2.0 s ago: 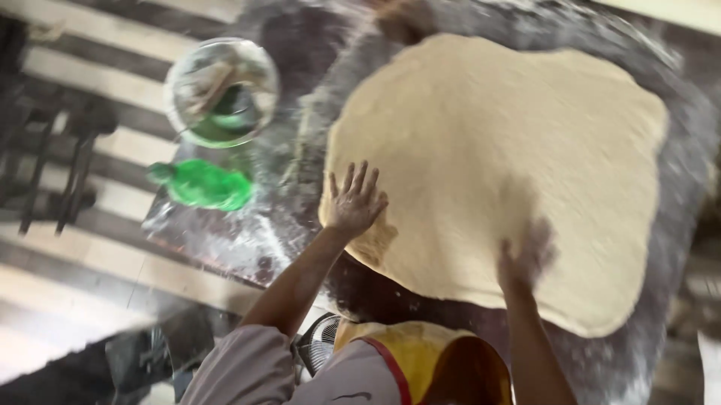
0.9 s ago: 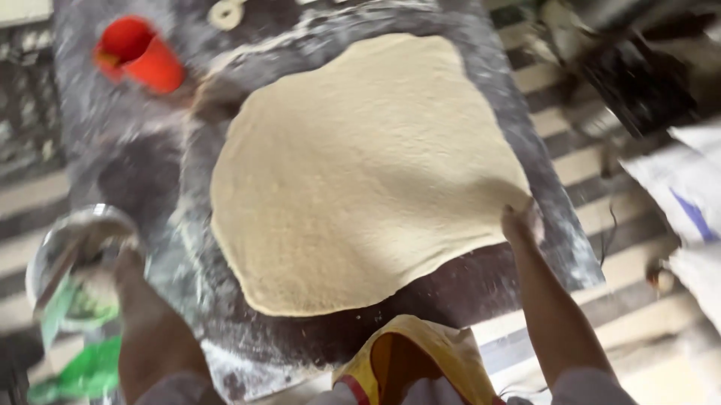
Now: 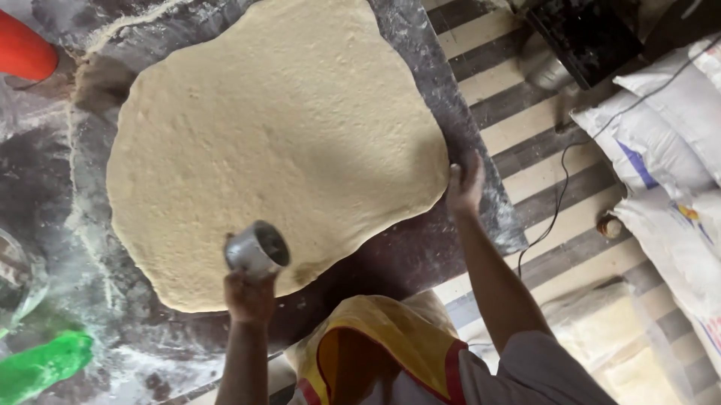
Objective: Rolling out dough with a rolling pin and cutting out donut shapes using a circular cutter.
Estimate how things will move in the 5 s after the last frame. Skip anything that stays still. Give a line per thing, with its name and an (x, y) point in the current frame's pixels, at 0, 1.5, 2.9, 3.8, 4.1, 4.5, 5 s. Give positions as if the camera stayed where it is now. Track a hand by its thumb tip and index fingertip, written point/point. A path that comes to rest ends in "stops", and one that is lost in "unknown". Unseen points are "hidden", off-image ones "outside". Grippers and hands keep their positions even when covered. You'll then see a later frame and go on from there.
round metal donut cutter: (257, 250) (530, 150) (358, 44) (341, 49) (379, 55) (372, 45) (416, 95)
bunch of dough scraps: hidden hidden hidden (379, 43) (382, 56) (399, 53) (420, 111)
left hand: (233, 269)/(227, 233) (549, 154)/(514, 132) (369, 51)/(338, 37) (359, 55)/(327, 48) (393, 59)/(365, 51) (379, 53)/(351, 47) (429, 99)/(398, 92)
right hand: (451, 167)/(472, 152) (541, 154)/(531, 163) (381, 56)/(374, 49) (381, 46)/(382, 38) (389, 61)/(366, 51) (402, 56)/(396, 47) (422, 114)/(401, 105)

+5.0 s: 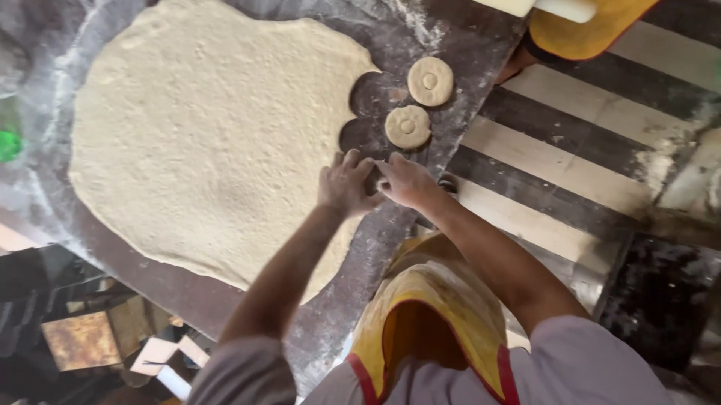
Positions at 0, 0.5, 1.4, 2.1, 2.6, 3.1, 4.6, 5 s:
round metal donut cutter: (367, 181) (338, 182) (356, 235) (349, 252) (360, 268) (270, 241) (354, 255) (353, 12)
bunch of dough scraps: (384, 185) (394, 199) (399, 235) (410, 260) (377, 271) (339, 274) (462, 178) (418, 29)
left hand: (377, 195)/(366, 159) (352, 192)/(333, 164) (369, 241)/(355, 215) (364, 261)/(343, 236) (370, 276)/(357, 251) (283, 243)/(268, 218) (354, 244)/(359, 221) (369, 26)/outside
right hand: (381, 189)/(376, 162) (392, 199)/(391, 189) (402, 235)/(394, 222) (411, 263)/(407, 251) (381, 276)/(378, 260) (344, 277)/(339, 265) (468, 164)/(460, 156) (410, 30)/(407, 12)

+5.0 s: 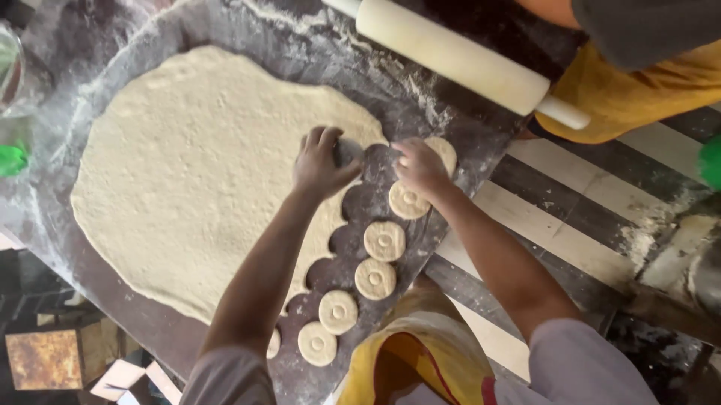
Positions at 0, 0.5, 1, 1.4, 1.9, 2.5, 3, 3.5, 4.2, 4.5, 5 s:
round metal donut cutter: (346, 154) (351, 131) (321, 107) (341, 107) (330, 172) (338, 204) (338, 204) (332, 226) (338, 287) (325, 261) (315, 313)
bunch of dough scraps: (403, 162) (376, 140) (373, 122) (363, 124) (347, 173) (371, 199) (387, 217) (350, 224) (356, 285) (357, 286) (336, 304)
left hand: (359, 167)/(338, 133) (364, 144)/(349, 111) (331, 114)/(315, 85) (356, 110)/(333, 90) (336, 177)/(319, 152) (349, 205)/(331, 186) (347, 205)/(324, 190) (347, 241)/(332, 217) (343, 293)/(335, 267) (337, 266)/(320, 240) (322, 320)/(314, 296)
right hand: (396, 163)/(394, 148) (371, 147)/(374, 139) (372, 129)/(366, 94) (357, 133)/(360, 114) (345, 173)/(340, 162) (374, 207)/(360, 186) (390, 224)/(390, 209) (355, 239)/(352, 217) (358, 296)/(353, 265) (362, 296)/(362, 279) (340, 318)/(335, 291)

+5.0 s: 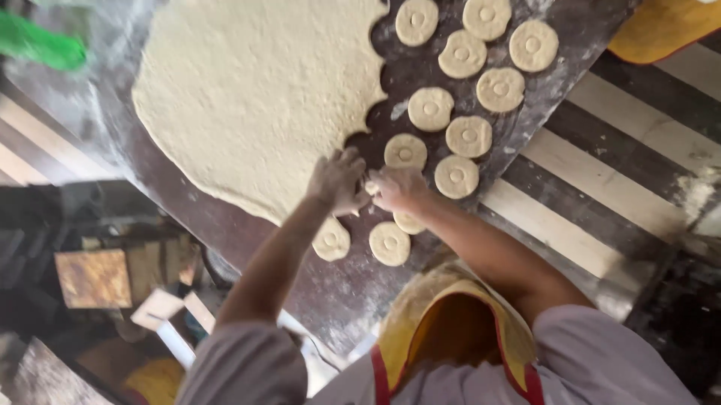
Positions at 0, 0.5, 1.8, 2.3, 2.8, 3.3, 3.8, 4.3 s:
round metal donut cutter: (355, 183) (324, 152) (390, 290) (436, 311) (483, 333) (491, 352) (411, 383) (380, 366)
bunch of dough scraps: (373, 188) (382, 200) (549, 256) outside hidden hidden hidden hidden
left hand: (361, 190)/(356, 169) (328, 144)/(319, 127) (371, 260)/(402, 264) unknown
right hand: (375, 202)/(373, 176) (389, 208)/(386, 198) (559, 266)/(561, 255) outside outside (611, 221)/(608, 218) (446, 222)/(440, 213) (419, 199)/(414, 191)

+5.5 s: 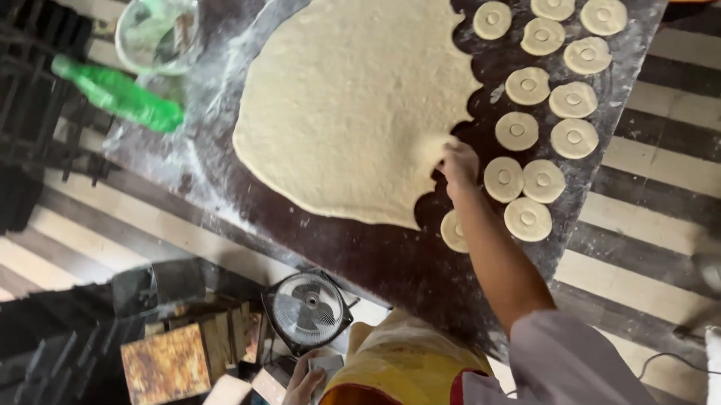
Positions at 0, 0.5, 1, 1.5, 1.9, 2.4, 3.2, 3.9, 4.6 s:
round metal donut cutter: (324, 369) (360, 179) (453, 89) (439, 77) (441, 124) (417, 145) (399, 194) (354, 192) (358, 218)
bunch of dough scraps: hidden hidden hidden (444, 130) (440, 136) (428, 163) (403, 209) (383, 220) (398, 268)
left hand: (317, 363)/(316, 352) (365, 185)/(355, 151) (450, 107)/(456, 73) (445, 87)/(441, 55) (452, 134)/(441, 104) (424, 157)/(424, 133) (402, 212)/(402, 178) (364, 209)/(366, 179) (360, 223)/(370, 197)
right hand: (436, 150)/(439, 149) (466, 142)/(467, 136) (456, 102)/(458, 86) (458, 126)/(460, 124) (447, 140)/(454, 131) (444, 175)/(440, 146) (401, 209)/(406, 183) (381, 232)/(392, 196) (383, 274)/(399, 266)

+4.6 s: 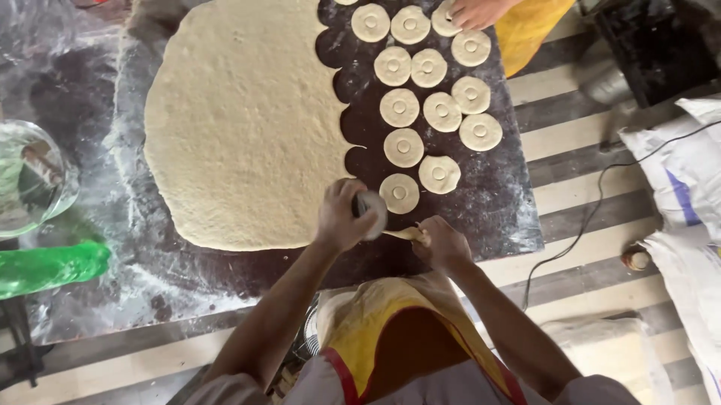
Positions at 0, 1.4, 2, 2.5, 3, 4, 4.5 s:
round metal donut cutter: (367, 213) outside (261, 16) (294, 43) (292, 73) (319, 106) (327, 154)
bunch of dough scraps: (415, 235) hidden hidden hidden (428, 256) stops
bunch of dough scraps: hidden hidden (294, 15) (310, 52) (325, 86) (342, 124) (341, 160)
left hand: (373, 215)/(363, 189) outside outside (303, 58)/(292, 31) (303, 59)/(284, 44) (333, 105)/(309, 86) (338, 174)/(328, 144)
right hand: (414, 245)/(422, 229) (299, 5)/outside (310, 23)/(306, 18) (308, 55)/(301, 30) (324, 85)/(307, 71) (344, 129)/(343, 113) (342, 175)/(335, 148)

